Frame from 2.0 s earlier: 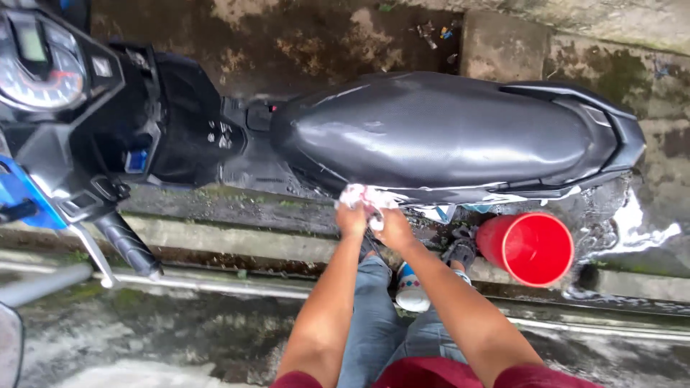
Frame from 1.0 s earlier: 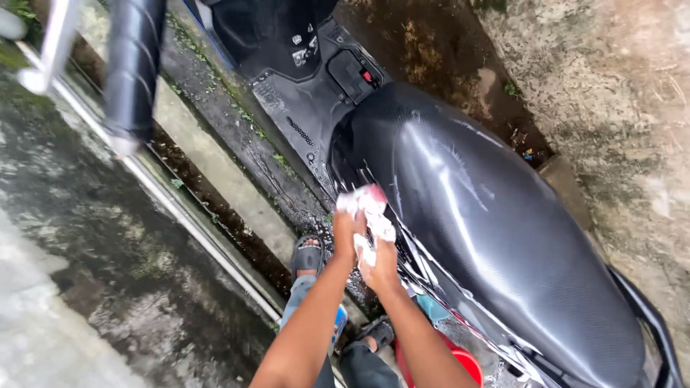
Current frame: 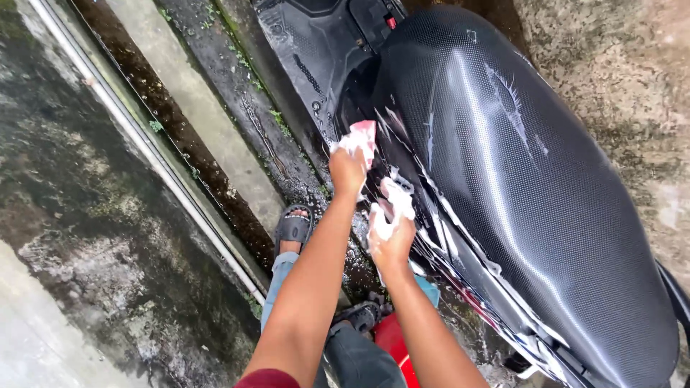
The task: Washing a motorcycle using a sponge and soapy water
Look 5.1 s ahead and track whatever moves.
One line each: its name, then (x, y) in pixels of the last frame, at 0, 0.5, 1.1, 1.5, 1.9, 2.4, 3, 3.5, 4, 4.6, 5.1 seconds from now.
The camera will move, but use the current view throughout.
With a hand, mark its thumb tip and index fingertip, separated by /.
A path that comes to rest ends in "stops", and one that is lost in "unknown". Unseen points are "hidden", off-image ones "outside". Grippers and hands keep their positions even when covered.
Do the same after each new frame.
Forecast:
pink soapy sponge: (360, 139) (356, 151) (360, 177) (354, 180) (349, 185) (357, 187) (360, 183) (364, 161) (450, 242) (495, 274) (512, 310)
left hand: (365, 145)/(354, 152) (359, 160)/(355, 167) (372, 195)/(368, 202) (360, 192)/(356, 194) (354, 197)/(349, 200) (373, 195)/(369, 196) (382, 194)/(373, 174) (409, 188)/(399, 193) (555, 302)/(543, 304) outside outside
right hand: (375, 216)/(385, 194) (398, 215)/(392, 197) (367, 227)/(379, 223) (373, 226)/(383, 230) (377, 227)/(387, 228) (397, 237)/(394, 228) (424, 234)/(419, 231) (459, 261)/(458, 255) (539, 319)/(547, 320) (549, 350)/(562, 345) (602, 361)/(602, 372)

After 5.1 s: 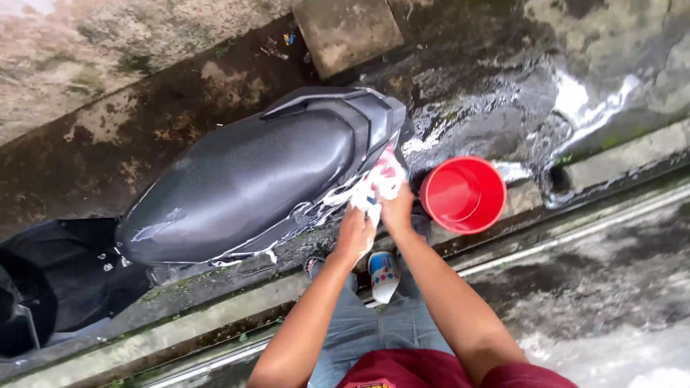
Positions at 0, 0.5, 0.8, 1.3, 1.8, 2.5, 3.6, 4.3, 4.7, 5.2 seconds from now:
pink soapy sponge: (384, 176) (364, 200) (381, 209) (384, 230) (373, 205) stops
blue plastic container: (397, 187) (397, 187) (397, 187) (397, 187) (397, 187) (397, 187) (422, 203) (465, 218) (437, 199) (406, 191)
left hand: (375, 214)/(368, 213) (351, 232)/(355, 235) (381, 232)/(380, 239) (392, 243)/(380, 240) (391, 237)/(380, 237) (417, 205)/(406, 202) (421, 215)/(412, 207) (443, 234)/(440, 241) (409, 225)/(410, 230) (385, 220)/(376, 214)
right hand: (372, 188)/(389, 179) (362, 220)/(370, 208) (385, 229)/(398, 229) (398, 253)/(409, 247) (396, 249)/(405, 238) (418, 210)/(420, 203) (419, 224)/(428, 215) (451, 234)/(516, 215) (431, 224)/(470, 187) (420, 206)/(422, 169)

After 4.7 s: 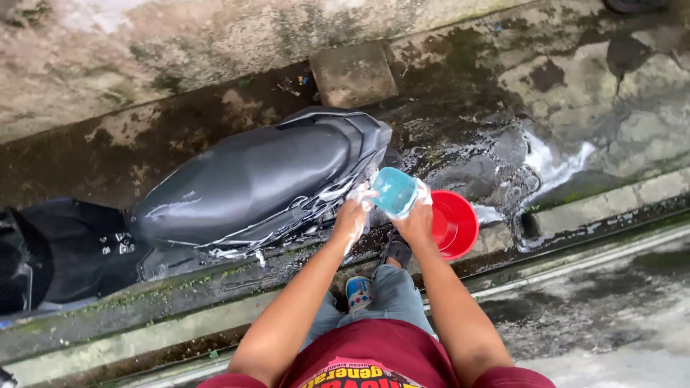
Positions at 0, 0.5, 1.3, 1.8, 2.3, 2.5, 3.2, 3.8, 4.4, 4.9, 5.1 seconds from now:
blue plastic container: (394, 192) (372, 188) (343, 192) (310, 204) (274, 224) (256, 228) (271, 216) (390, 190) (426, 208) (447, 197) (433, 209)
left hand: (367, 205)/(369, 212) (349, 202)/(344, 199) (327, 204)/(319, 196) (298, 221)/(295, 212) (260, 239)/(255, 231) (237, 241)/(231, 235) (258, 231)/(260, 230) (367, 190)/(370, 187) (416, 203)/(419, 191) (444, 195)/(448, 182) (441, 193)/(436, 189)
right hand: (387, 210)/(419, 183) (381, 199)/(384, 168) (359, 209)/(350, 178) (321, 216)/(302, 185) (282, 232)/(259, 209) (264, 240)/(237, 217) (274, 229)/(249, 205) (395, 205)/(400, 172) (422, 212)/(449, 195) (455, 200)/(463, 193) (448, 202)/(451, 202)

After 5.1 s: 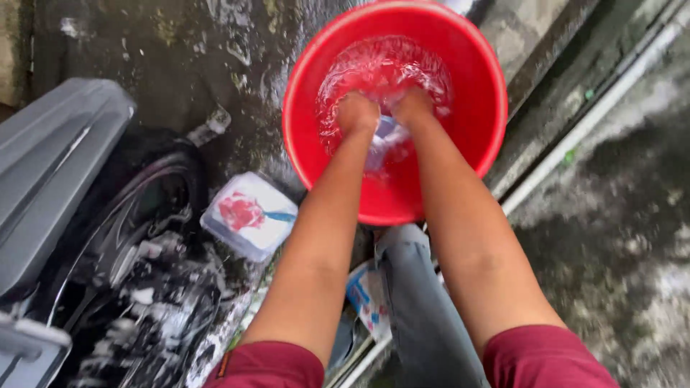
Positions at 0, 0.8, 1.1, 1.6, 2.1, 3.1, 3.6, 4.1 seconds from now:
blue plastic container: (385, 129) (369, 162) (364, 171) (354, 198) (298, 354) outside outside outside
left hand: (372, 103)/(359, 101) (351, 133)/(339, 133) (352, 144)/(346, 132) (339, 202)/(345, 165) (269, 369)/(261, 299) outside outside outside
right hand: (395, 103)/(401, 93) (387, 131)/(396, 132) (376, 148)/(385, 147) (379, 194)/(375, 180) outside/(326, 302) outside outside outside

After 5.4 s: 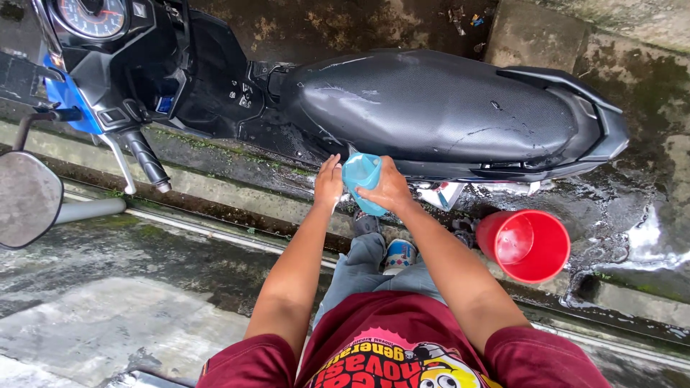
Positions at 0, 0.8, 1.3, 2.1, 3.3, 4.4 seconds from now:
blue plastic container: (364, 181) (456, 188) (548, 207) (567, 208) (559, 190) (457, 194)
left hand: (339, 167)/(340, 155) (442, 164)/(448, 161) (510, 188)/(516, 182) (532, 202)/(525, 187) (526, 186)/(520, 177) (434, 200)/(427, 187)
right hand: (358, 188)/(377, 163) (447, 193)/(476, 176) (539, 208)/(568, 195) (563, 210)/(583, 199) (557, 187)/(575, 178) (452, 198)/(472, 179)

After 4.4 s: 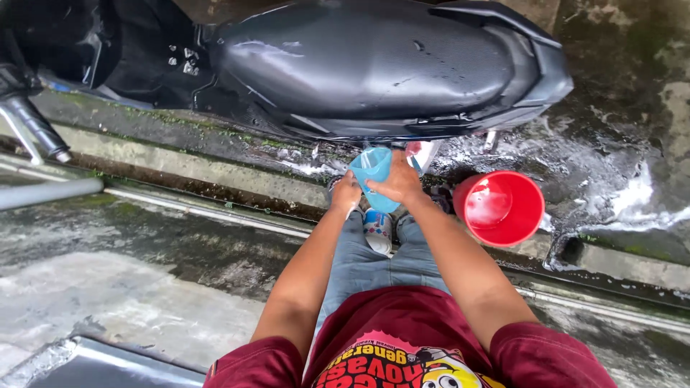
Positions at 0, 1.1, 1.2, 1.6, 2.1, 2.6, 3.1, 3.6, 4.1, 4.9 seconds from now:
blue plastic container: (375, 177) (328, 185) (330, 184) (346, 192) (373, 187) (374, 194) (374, 204) (383, 205) stops
left hand: (357, 184)/(354, 171) (315, 192)/(314, 188) (315, 191)/(314, 187) (332, 196)/(334, 195) (359, 187)/(359, 182) (362, 191)/(365, 185) (371, 187)/(373, 184) (379, 189)/(381, 191) (379, 193)/(382, 194) (361, 181)/(357, 174)
right hand: (367, 181)/(393, 161) (321, 190)/(343, 166) (322, 190)/(344, 167) (339, 194)/(363, 174) (367, 188)/(390, 172) (371, 205)/(383, 180) (373, 216)/(381, 189) (380, 215)/(394, 191) (380, 217)/(395, 193) (375, 215)/(389, 191)

